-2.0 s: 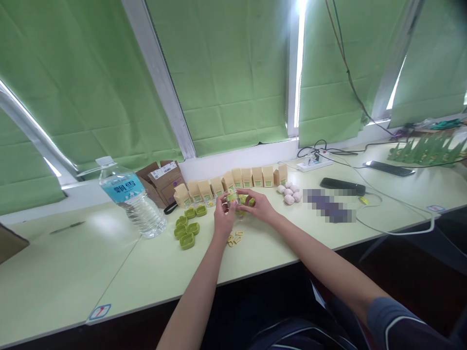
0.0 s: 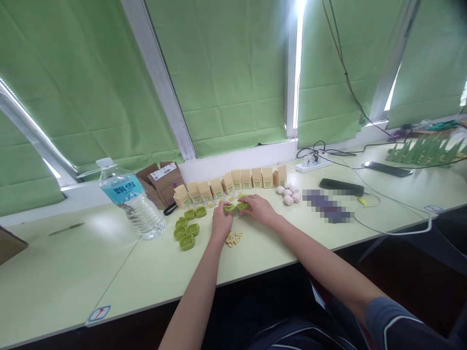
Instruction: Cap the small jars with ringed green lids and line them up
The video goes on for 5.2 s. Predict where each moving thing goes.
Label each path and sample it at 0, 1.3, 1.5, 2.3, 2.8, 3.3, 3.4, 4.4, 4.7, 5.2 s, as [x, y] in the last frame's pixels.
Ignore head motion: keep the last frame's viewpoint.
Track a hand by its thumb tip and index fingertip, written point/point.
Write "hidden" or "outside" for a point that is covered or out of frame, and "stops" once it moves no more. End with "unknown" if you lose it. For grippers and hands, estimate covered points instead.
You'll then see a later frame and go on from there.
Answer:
small jar with green lid: hidden hidden hidden [250, 202] [253, 203] [254, 204] [255, 203] [260, 199] [258, 197] [255, 196]
right hand: [242, 212]/[239, 201] [245, 205]/[236, 201] [245, 206]/[235, 202] [248, 205]/[242, 197] [251, 208]/[246, 199] [250, 207]/[246, 199] [251, 207]/[246, 199] [256, 206]/[259, 189] [257, 205]/[258, 187] [259, 202]/[258, 190]

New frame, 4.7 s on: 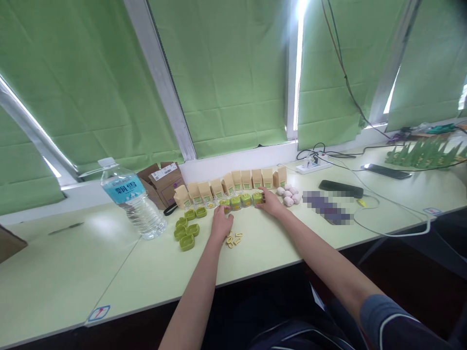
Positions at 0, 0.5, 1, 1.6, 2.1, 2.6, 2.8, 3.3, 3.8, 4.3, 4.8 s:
green plastic lid: [193, 230] [193, 230] [193, 230] [193, 230] [194, 228] [195, 226] [195, 226] [214, 209] [230, 207] stops
small yellow ring: hidden hidden hidden hidden [233, 229] [234, 223] [234, 215] [237, 208] [237, 205] [234, 206] [234, 208]
left hand: [229, 216]/[230, 209] [229, 216]/[229, 209] [229, 213]/[226, 207] [221, 211]/[221, 207] [201, 212]/[205, 207] [194, 233]/[200, 223] [194, 233]/[202, 224] [218, 215]/[219, 199] [236, 210]/[233, 200] stops
right hand: [256, 206]/[258, 188] [259, 203]/[258, 191] [261, 199]/[258, 189] [233, 234]/[228, 233] [234, 233]/[233, 230] [237, 227]/[235, 227] [237, 218]/[233, 215] [240, 211]/[235, 206] [240, 207]/[237, 203] [236, 209]/[235, 207] [237, 211]/[235, 208]

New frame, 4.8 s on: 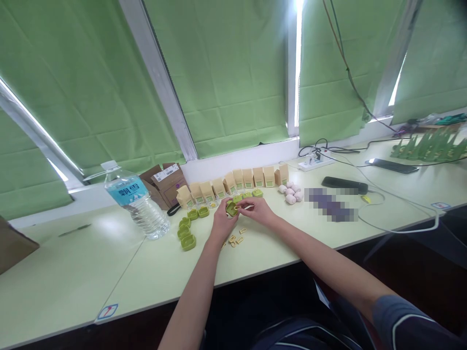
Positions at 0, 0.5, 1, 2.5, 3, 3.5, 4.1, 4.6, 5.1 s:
left hand: [237, 212]/[233, 200] [239, 214]/[238, 202] [240, 215]/[239, 204] [241, 217]/[240, 205] [241, 216]/[242, 205] [242, 215]/[242, 204] [236, 211]/[236, 201] stops
right hand: [238, 209]/[236, 207] [241, 208]/[237, 205] [241, 210]/[239, 208] [239, 212]/[239, 213] [242, 210]/[240, 212] [239, 209]/[239, 212] [241, 206]/[241, 195] [239, 209]/[241, 202] [239, 209]/[241, 204]

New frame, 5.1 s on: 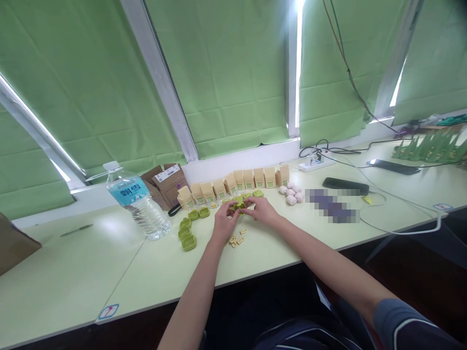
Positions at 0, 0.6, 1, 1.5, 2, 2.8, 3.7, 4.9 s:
left hand: [239, 211]/[238, 204] [239, 212]/[238, 206] [238, 212]/[238, 207] [239, 213]/[240, 206] [240, 214]/[241, 208] [241, 215]/[241, 210] [240, 218]/[241, 212] [240, 218]/[240, 215]
right hand: [239, 210]/[242, 205] [239, 211]/[241, 207] [242, 213]/[243, 209] [243, 213]/[243, 210] [244, 215]/[242, 210] [244, 216]/[243, 211] stops

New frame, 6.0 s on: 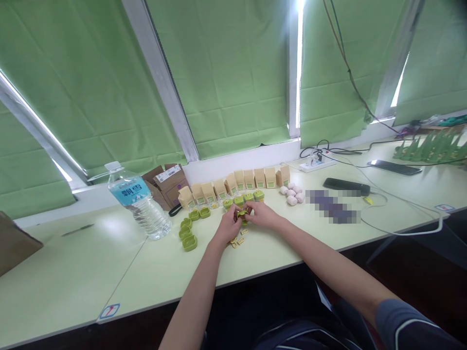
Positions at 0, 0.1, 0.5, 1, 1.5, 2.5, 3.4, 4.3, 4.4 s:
pale pink ball: [284, 191] [284, 191] [284, 191] [284, 191] [284, 191] hidden [254, 216] stops
right hand: [246, 217]/[244, 214] [246, 217]/[244, 213] [245, 217]/[244, 214] [247, 217]/[246, 214] [252, 204]/[252, 202] [270, 195]/[268, 195] [248, 204]/[245, 210] [242, 222]/[248, 218] [242, 223]/[248, 219]

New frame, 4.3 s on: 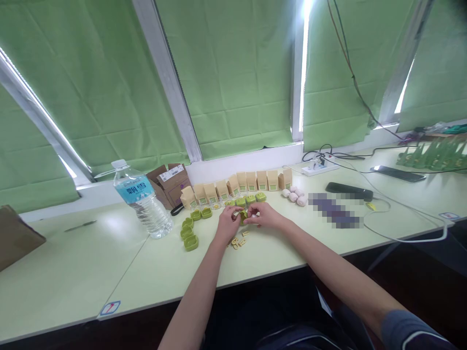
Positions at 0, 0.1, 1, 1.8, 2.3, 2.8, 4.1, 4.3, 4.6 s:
pale pink ball: [256, 215] [256, 215] [250, 209] [248, 203] [248, 205] stops
left hand: [239, 216]/[243, 211] [239, 216]/[243, 211] [241, 214]/[240, 202] [241, 214]/[238, 202] [241, 214]/[240, 203] [242, 215]/[241, 204] stops
right hand: [244, 223]/[250, 219] [244, 224]/[250, 220] [246, 216]/[243, 205] [248, 207]/[247, 200] [248, 207]/[248, 203] [247, 209]/[252, 206] stops

